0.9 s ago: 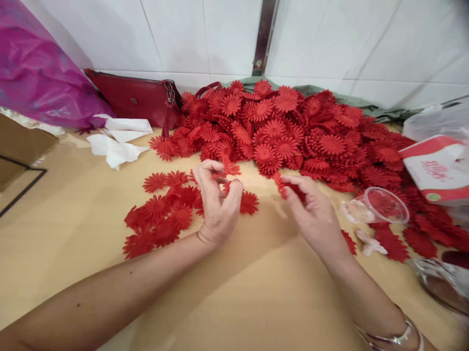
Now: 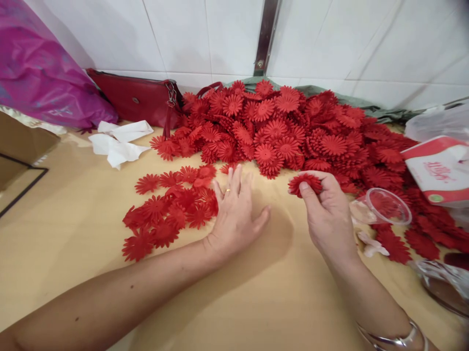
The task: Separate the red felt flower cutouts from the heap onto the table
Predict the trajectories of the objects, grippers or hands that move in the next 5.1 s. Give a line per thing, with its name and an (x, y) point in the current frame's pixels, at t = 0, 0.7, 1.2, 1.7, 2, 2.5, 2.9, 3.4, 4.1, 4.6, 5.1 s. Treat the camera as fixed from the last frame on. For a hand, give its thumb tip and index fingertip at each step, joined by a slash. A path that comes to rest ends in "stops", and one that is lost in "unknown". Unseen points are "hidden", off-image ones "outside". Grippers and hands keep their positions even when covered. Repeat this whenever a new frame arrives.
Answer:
small stack of red felt flower cutouts: (304, 184) (283, 189) (273, 195) (270, 189) (266, 192) (274, 193) (272, 185) (271, 181) (266, 193) (281, 189) (299, 179)
red felt flower cutout: hidden hidden hidden hidden hidden hidden (300, 180) (265, 206) stops
red felt flower cutout: (228, 169) (217, 169) stops
left hand: (266, 208)/(254, 175) (272, 198)/(260, 167) (274, 195)/(271, 198) (273, 190)/(269, 198) (277, 192)/(269, 201) (280, 197)/(275, 201) (271, 187)/(265, 193) (270, 186)/(267, 190) (278, 192)/(266, 201) (281, 196)/(273, 202) (258, 200)/(257, 179)
right hand: (301, 183)/(299, 177) (280, 192)/(282, 181) (272, 198)/(280, 189) (276, 195)/(284, 183) (273, 197)/(272, 191) (279, 194)/(276, 197) (307, 179)/(307, 181) (286, 190)/(287, 178) (275, 198)/(273, 190) (287, 189)/(289, 191) (301, 182)/(306, 178)

